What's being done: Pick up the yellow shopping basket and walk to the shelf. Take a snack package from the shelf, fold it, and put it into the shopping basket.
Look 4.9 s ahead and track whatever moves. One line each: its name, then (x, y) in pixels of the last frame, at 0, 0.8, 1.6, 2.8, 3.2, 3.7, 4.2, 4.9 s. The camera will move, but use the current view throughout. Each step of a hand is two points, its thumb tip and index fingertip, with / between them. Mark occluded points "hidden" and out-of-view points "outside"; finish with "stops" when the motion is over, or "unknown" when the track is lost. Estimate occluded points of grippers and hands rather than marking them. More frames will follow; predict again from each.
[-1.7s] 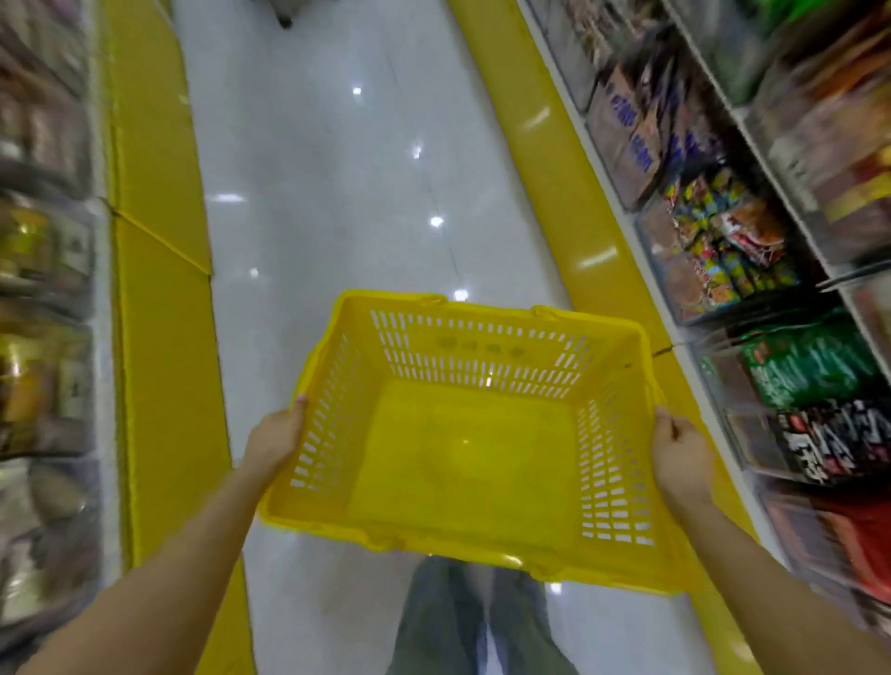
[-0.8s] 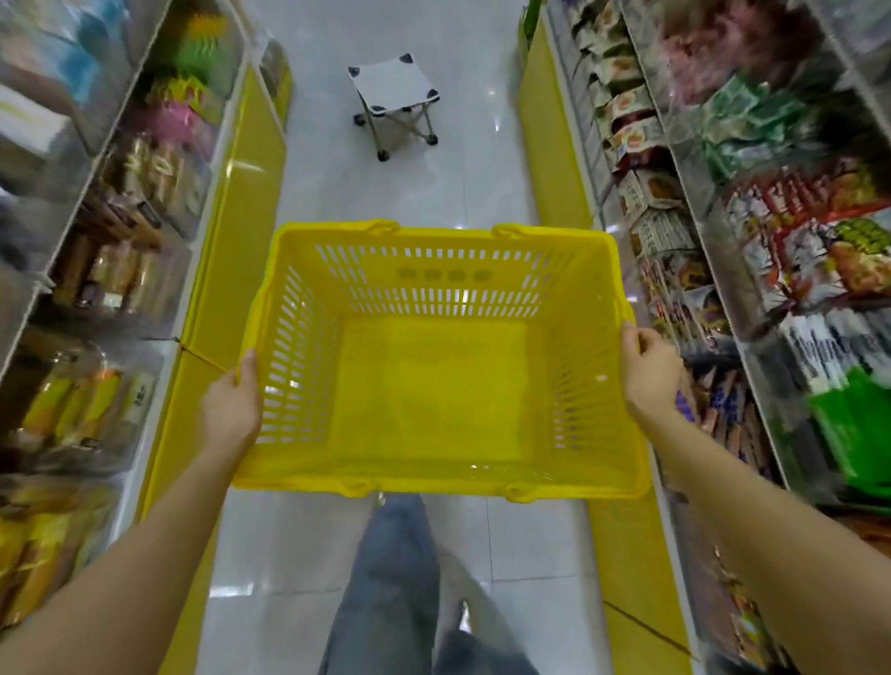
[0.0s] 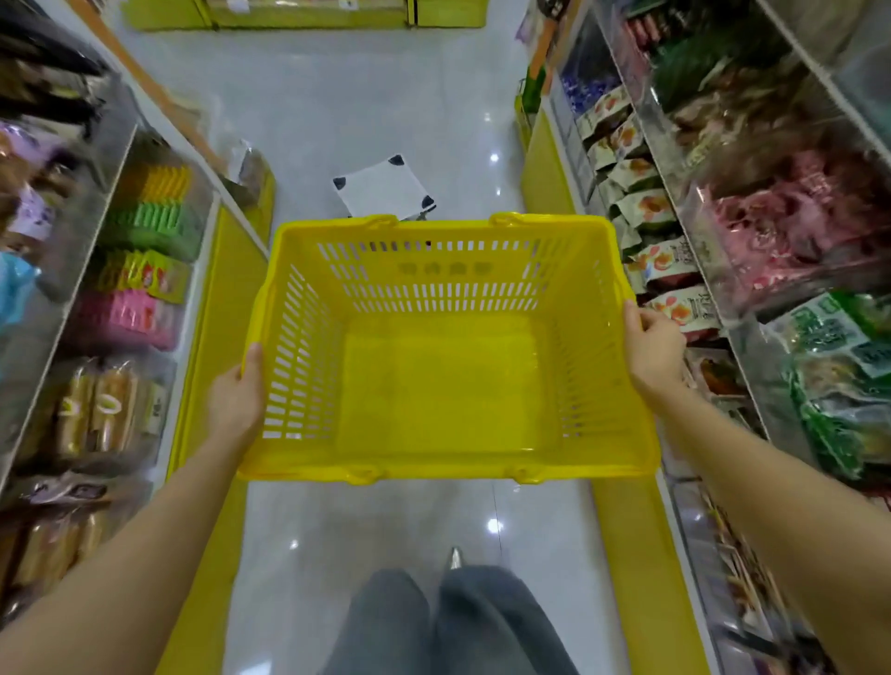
yellow shopping basket: (443, 355) (428, 77) outside (472, 71) (472, 129) (465, 161) (462, 145) (482, 124)
left hand: (253, 345)/(269, 384) (304, 73)/(305, 115) outside/(383, 1) (456, 25)/(450, 43) (453, 91)/(447, 106) (451, 122)/(447, 133) (473, 107)/(477, 103) (550, 79)/(564, 73)
right hand: (631, 301)/(630, 338) (554, 54)/(556, 71) (563, 18)/(548, 49) (517, 118)/(509, 134) (517, 169)/(512, 183) (511, 201)/(509, 213) (510, 174)/(524, 180) (575, 74)/(580, 77)

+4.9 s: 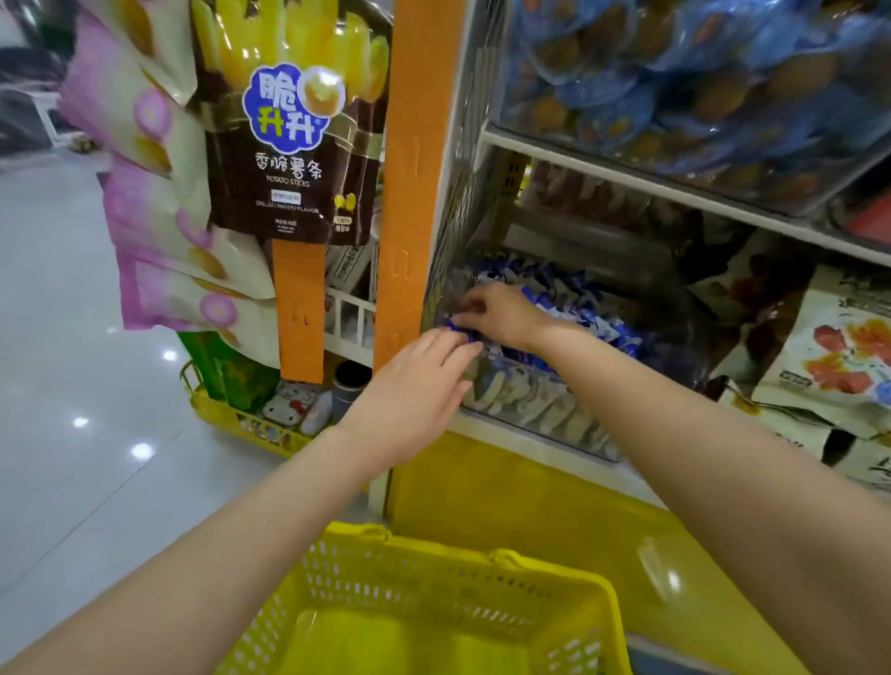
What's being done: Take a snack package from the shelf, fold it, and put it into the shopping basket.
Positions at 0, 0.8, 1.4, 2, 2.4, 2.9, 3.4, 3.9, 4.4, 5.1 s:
blue and white cookie packet: (459, 334) (439, 510) (445, 540) (472, 481) (441, 563) (462, 587) (457, 526) (441, 514) (448, 538) (413, 520)
left hand: (470, 375)/(479, 335) (453, 503)/(469, 489) (445, 479)/(466, 489) (434, 495)/(434, 489) (435, 506)/(438, 531) (457, 520)/(459, 537) (473, 563)/(467, 495) (449, 510)/(468, 500) (467, 536)/(464, 518) (420, 504)/(416, 476)
right hand: (450, 315)/(451, 311) (478, 454)/(476, 469) (454, 482)/(455, 501) (504, 482)/(505, 488) (447, 541)/(452, 489) (458, 534)/(460, 536) (481, 496)/(483, 515) (442, 533)/(457, 506) (458, 529)/(463, 517) (424, 547)/(433, 522)

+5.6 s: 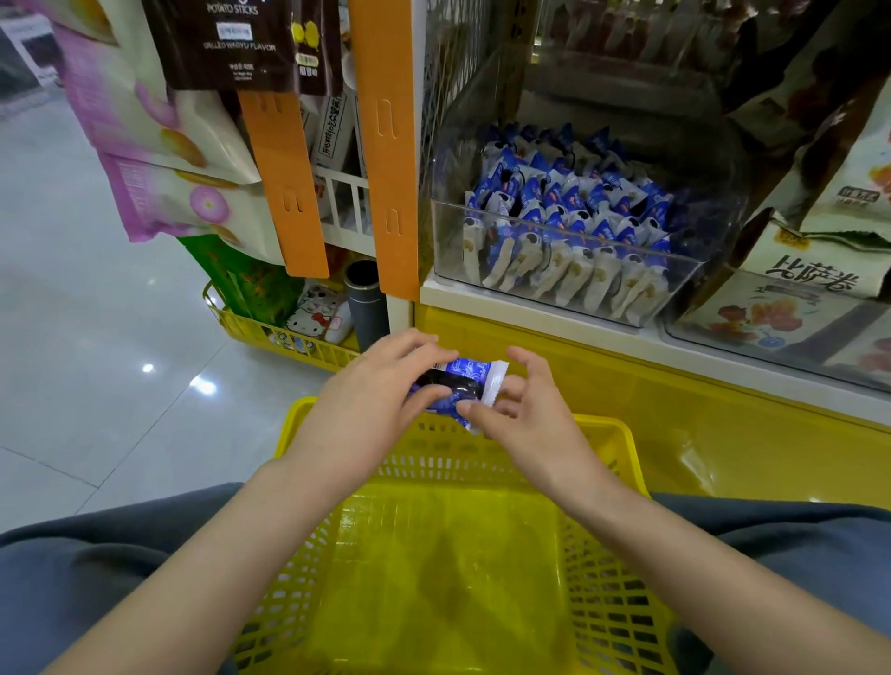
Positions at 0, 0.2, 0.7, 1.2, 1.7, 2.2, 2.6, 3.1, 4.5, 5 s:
blue and white cookie packet: (459, 387) (456, 395) (456, 393) (479, 398) (510, 438) (469, 350) (373, 221) (355, 245) (410, 288) (411, 275)
blue and white cookie packet: hidden hidden hidden hidden hidden hidden hidden (491, 184) (536, 145) (481, 217)
left hand: (446, 383)/(456, 347) (455, 373)/(443, 370) (437, 356)/(439, 376) (484, 376)/(495, 373) (507, 371)/(515, 399) (482, 344)/(484, 334) (380, 215)/(382, 209) (356, 234)/(361, 232) (400, 270)/(412, 262) (399, 254)/(408, 240)
right hand: (453, 401)/(469, 375) (471, 367)/(494, 338) (474, 367)/(472, 345) (481, 383)/(488, 365) (520, 396)/(519, 398) (500, 313)/(490, 311) (456, 170)/(469, 168) (480, 142)/(482, 143) (542, 114)/(552, 139) (456, 204)/(479, 205)

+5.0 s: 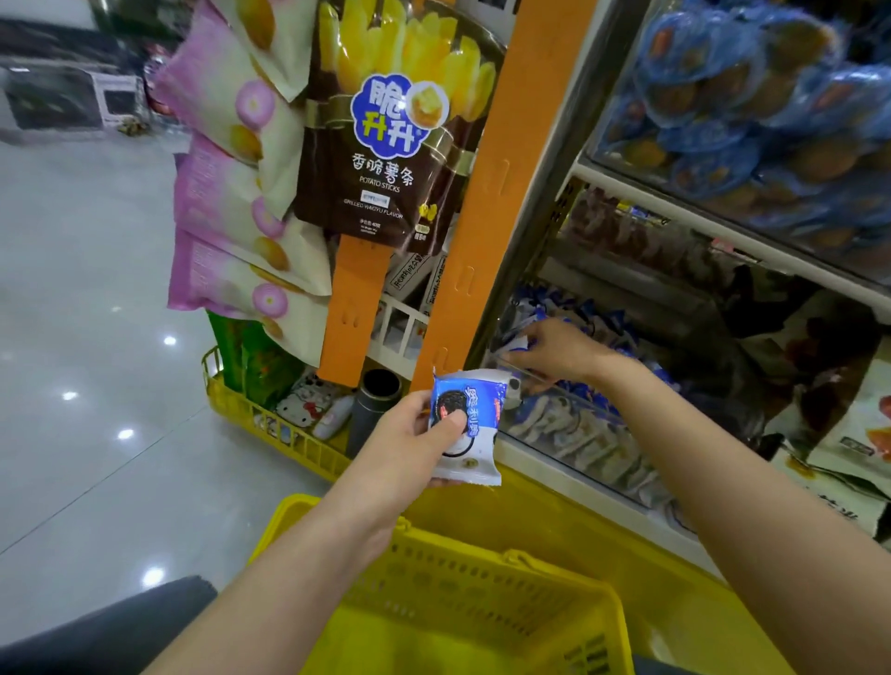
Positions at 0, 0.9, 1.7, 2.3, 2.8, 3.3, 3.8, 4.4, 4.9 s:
blue and white cookie packet: (466, 427) (500, 514) (517, 471) (492, 536) (528, 488) (488, 449) (522, 471) (518, 490) (516, 480)
blue and white cookie packet: (512, 365) (498, 381) stops
left hand: (460, 405)/(469, 392) (507, 490)/(500, 468) (506, 495)/(505, 475) (488, 479)/(496, 499) (476, 454)/(481, 473) (465, 448)/(494, 442) (515, 503)/(511, 466) (518, 519)/(519, 473) (484, 493)/(487, 478)
right hand: (498, 354)/(519, 360) (514, 466)/(511, 476) (552, 454)/(558, 460) (491, 485)/(488, 486) (544, 459)/(542, 461) (499, 497)/(490, 469) (524, 469)/(505, 448) (517, 476)/(488, 474) (503, 483)/(496, 468)

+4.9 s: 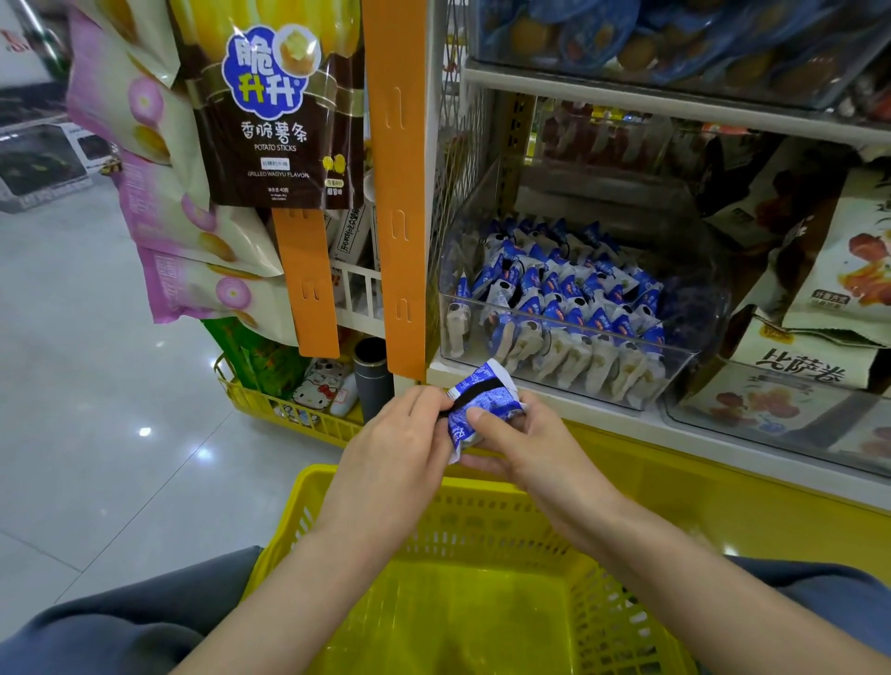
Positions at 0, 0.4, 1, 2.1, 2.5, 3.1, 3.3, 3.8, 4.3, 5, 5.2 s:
blue and white cookie packet: (477, 405) (478, 404) (471, 428) (467, 439) (488, 396) (458, 449) (467, 458) (475, 432) (467, 395) (460, 404) (453, 393)
left hand: (448, 423)/(450, 409) (444, 404)/(448, 413) (457, 407)/(450, 419) (445, 378)/(456, 411) (481, 430)/(475, 411) (452, 401)/(458, 405) (457, 398)/(462, 396) (452, 402)/(432, 383) (416, 381)/(438, 390) (463, 392)/(462, 378) (451, 378)/(460, 370)
right hand: (463, 409)/(460, 399) (464, 413)/(481, 397) (449, 433)/(458, 403) (466, 398)/(466, 400) (523, 364)/(519, 371) (453, 436)/(454, 399) (477, 398)/(476, 407) (495, 384)/(497, 394) (487, 421)/(488, 403) (460, 411)/(473, 391) (468, 396)/(465, 379)

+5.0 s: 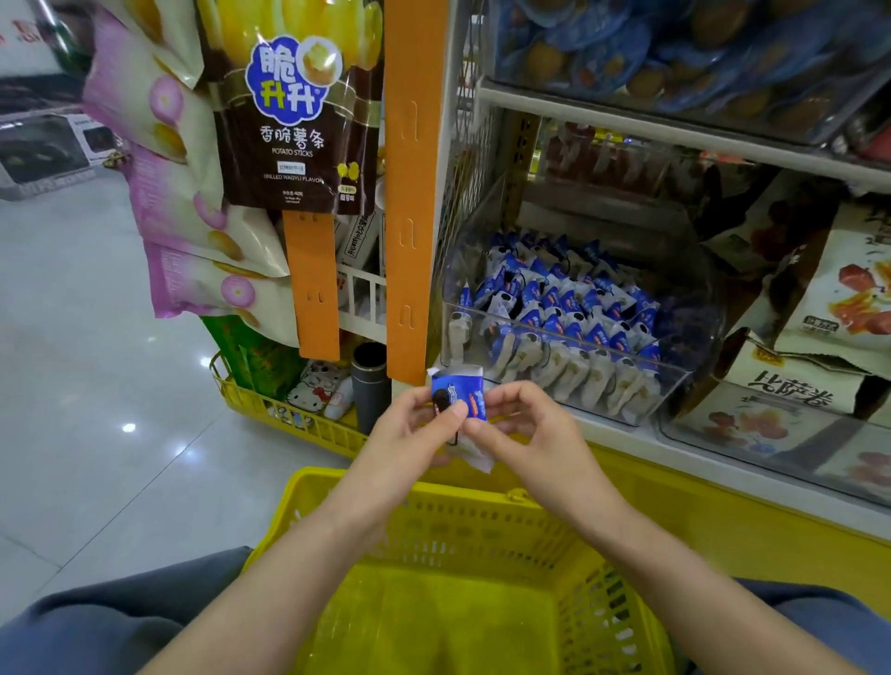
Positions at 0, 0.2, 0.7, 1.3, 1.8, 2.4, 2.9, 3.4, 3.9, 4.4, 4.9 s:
blue and white cookie packet: (461, 412) (455, 402) (420, 346) (438, 361) (467, 391) (501, 374) (500, 294) (488, 317) (490, 323) (493, 331) (493, 331)
blue and white cookie packet: (498, 326) (498, 326) (498, 324) (512, 306) (472, 447) (437, 409) (412, 377) (419, 362) (448, 398) (470, 442) (478, 428)
left hand: (464, 401)/(464, 387) (453, 386)/(462, 379) (414, 330)/(404, 324) (433, 366)/(434, 345) (462, 396)/(455, 388) (442, 369)/(454, 374) (399, 344)/(411, 343) (401, 327)/(410, 323) (446, 377)/(445, 373) (436, 384)/(446, 403) (473, 416)/(468, 397)
right hand: (461, 419)/(475, 400) (469, 405)/(467, 388) (493, 299)/(517, 317) (528, 265)/(524, 261) (490, 390)/(489, 382) (506, 357)/(500, 365) (493, 285)/(514, 269) (479, 302)/(500, 312) (461, 346)/(454, 355) (486, 404)/(488, 412) (500, 384)/(495, 393)

